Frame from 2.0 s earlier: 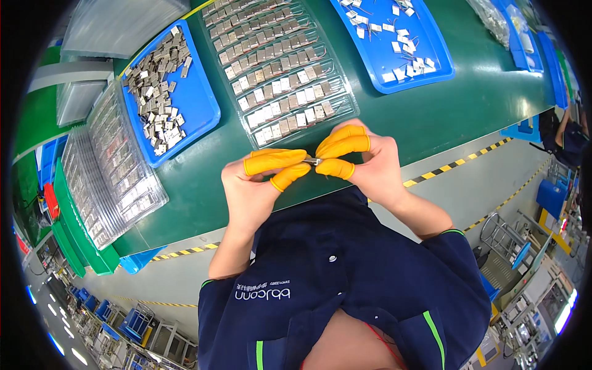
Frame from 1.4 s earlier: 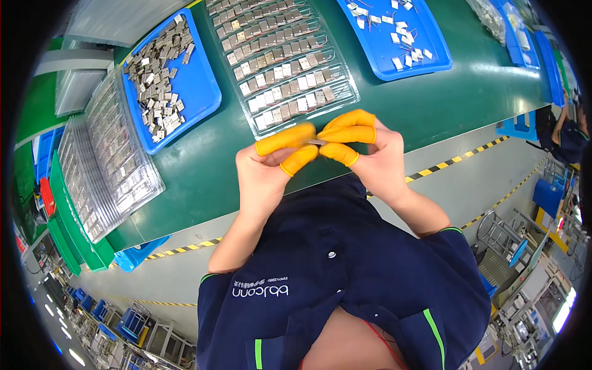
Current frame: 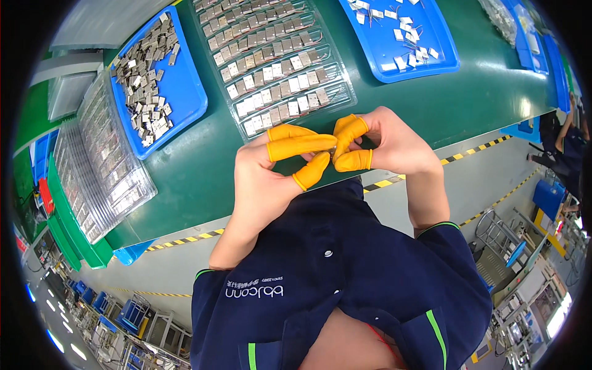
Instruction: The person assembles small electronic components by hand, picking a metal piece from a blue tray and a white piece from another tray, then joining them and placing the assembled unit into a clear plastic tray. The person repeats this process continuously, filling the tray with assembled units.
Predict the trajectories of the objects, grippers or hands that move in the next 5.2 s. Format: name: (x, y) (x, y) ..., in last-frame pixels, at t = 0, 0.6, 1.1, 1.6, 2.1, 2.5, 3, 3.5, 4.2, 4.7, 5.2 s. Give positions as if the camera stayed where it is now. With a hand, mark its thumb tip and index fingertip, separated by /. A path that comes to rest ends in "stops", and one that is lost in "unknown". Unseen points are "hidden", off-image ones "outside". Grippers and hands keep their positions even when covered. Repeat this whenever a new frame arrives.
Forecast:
small metal component with wires: (332, 150) (312, 100) (323, 96) hidden hidden hidden hidden hidden hidden hidden hidden
clear tray filled with components: (269, 59) (269, 59) (269, 59) (269, 59) (269, 59) (269, 59) (269, 59) (269, 59) (261, 45) (264, 46) (265, 49)
left hand: (320, 163)/(327, 139) (306, 116)/(302, 93) (305, 109)/(296, 80) (339, 148)/(325, 104) (340, 147)/(327, 104) (334, 145)/(321, 104) (327, 155)/(314, 115) (333, 155)/(319, 113) (282, 138)/(243, 105) (329, 141)/(323, 98) (337, 140)/(331, 98)
right hand: (342, 168)/(337, 158) (350, 120)/(349, 89) (354, 99)/(353, 88) (353, 102)/(352, 90) (364, 97)/(362, 86) (362, 108)/(356, 95) (352, 112)/(344, 97) (357, 104)/(356, 86) (348, 104)/(356, 60) (357, 115)/(361, 99) (349, 110)/(352, 97)

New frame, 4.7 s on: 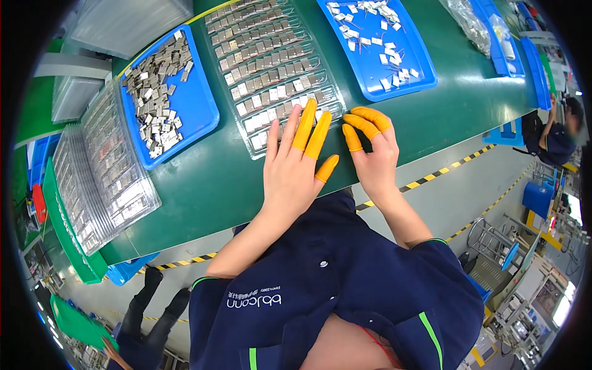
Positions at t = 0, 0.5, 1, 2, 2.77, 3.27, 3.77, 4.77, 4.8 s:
left hand: (326, 155)/(321, 117) (332, 155)/(327, 117) (277, 153)/(244, 123) (291, 184)/(285, 156) (286, 176)/(277, 148) (286, 177)/(277, 149) (268, 158)/(252, 128) (258, 145)/(234, 115) (259, 145)/(235, 115)
right hand: (349, 132)/(353, 117) (342, 128)/(345, 116) (347, 126)/(353, 107) (310, 145)/(306, 123) (326, 137)/(324, 117) (329, 137)/(333, 111) (313, 118)/(335, 80) outside outside

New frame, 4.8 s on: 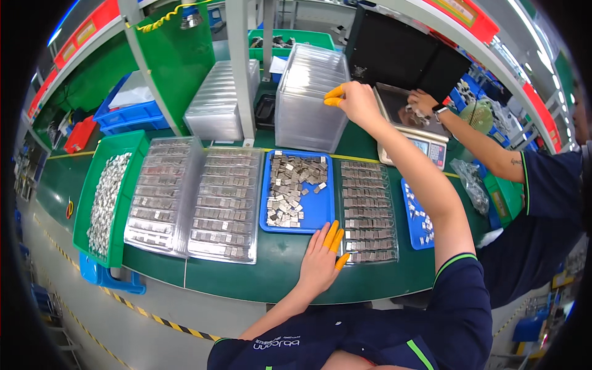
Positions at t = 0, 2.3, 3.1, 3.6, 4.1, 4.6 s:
clear plastic tray lid: (314, 71) hidden (366, 209) (366, 218) (366, 227) (365, 225)
left hand: (346, 256)/(341, 232) (333, 255)/(328, 221) (342, 265)/(336, 243) (335, 266)/(330, 246) (331, 273)/(325, 254) (328, 275)/(324, 260)

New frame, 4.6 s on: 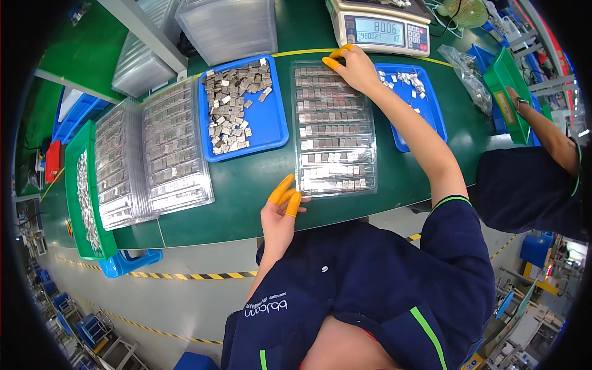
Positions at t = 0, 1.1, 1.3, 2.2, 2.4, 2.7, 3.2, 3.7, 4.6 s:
clear tray filled with components: (334, 128) (333, 130) (332, 130) (328, 168) (324, 174) (311, 188) (315, 212) (328, 226) (213, 173)
clear plastic tray lid: (334, 128) (334, 130) (333, 130) (324, 163) (321, 169) (309, 185) (314, 211) (328, 225) (218, 171)
left hand: (297, 196)/(291, 178) (329, 191)/(326, 166) (327, 195)/(326, 171) (314, 212)/(295, 192) (307, 218)/(274, 201) (279, 233)/(265, 239) (263, 239)/(261, 245) (277, 238)/(275, 241) (198, 235)/(198, 233)
right hand: (329, 61)/(337, 56) (305, 76)/(307, 60) (308, 76)/(310, 61) (331, 87)/(338, 80) (337, 95)/(345, 85) (348, 131)/(355, 114) (370, 193)/(394, 185) (384, 221)/(379, 219) (253, 108)/(254, 112)

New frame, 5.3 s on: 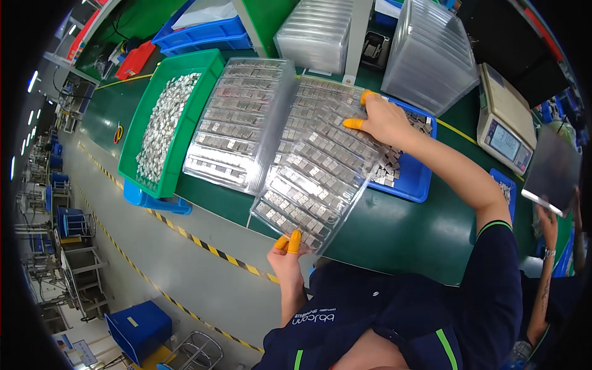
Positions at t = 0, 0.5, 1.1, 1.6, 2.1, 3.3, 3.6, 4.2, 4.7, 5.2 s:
clear tray filled with components: (320, 176) (316, 146) (316, 142) stops
clear plastic tray lid: (320, 176) (316, 146) (316, 142) stops
empty clear plastic tray: (314, 20) (314, 20) (314, 20) (326, 18) (321, 20) (319, 19) (317, 17) (310, 65) (458, 195) (455, 187)
left hand: (296, 234)/(296, 232) (306, 214)/(308, 211) (307, 209)/(309, 212) (290, 210)/(299, 215) (291, 211)/(297, 215) (289, 211)/(296, 212) (290, 212)/(296, 213) (286, 210)/(294, 211) (305, 213)/(312, 217) (425, 244)/(436, 222)
right hand: (349, 124)/(367, 103) (346, 97)/(347, 89) (329, 91)/(334, 82) (321, 45)/(320, 40) (321, 39)/(317, 36) (314, 43)/(311, 38) (312, 36)/(306, 31) (329, 115)/(322, 108) (443, 249)/(448, 254) (496, 236)/(508, 234)

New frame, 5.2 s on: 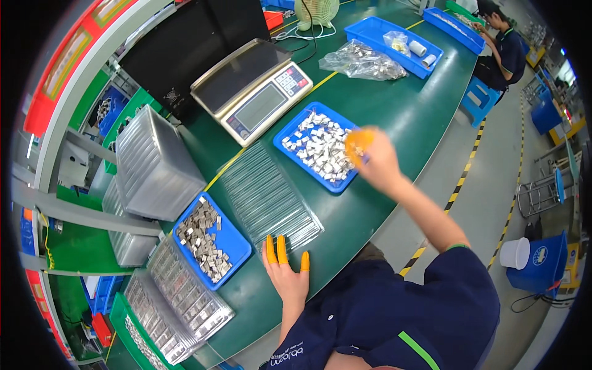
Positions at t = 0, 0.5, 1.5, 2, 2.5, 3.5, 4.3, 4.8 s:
clear bag of metal pieces: (364, 63) (369, 47) (201, 274) (230, 298) (241, 290) (237, 284) (234, 289) (233, 294)
left hand: (303, 255)/(283, 240) (297, 256)/(287, 246) (231, 318)/(216, 282) (252, 330)/(245, 305) (277, 319)/(269, 304) (245, 309)/(235, 305) (241, 319)/(221, 300) (241, 321)/(219, 299)
right hand: (349, 159)/(353, 142) (383, 30)/(383, 30) (184, 221)/(176, 204) (199, 253)/(196, 248) (216, 244)/(205, 239) (212, 226)/(207, 227) (209, 229)/(203, 227) (206, 230)/(203, 225)

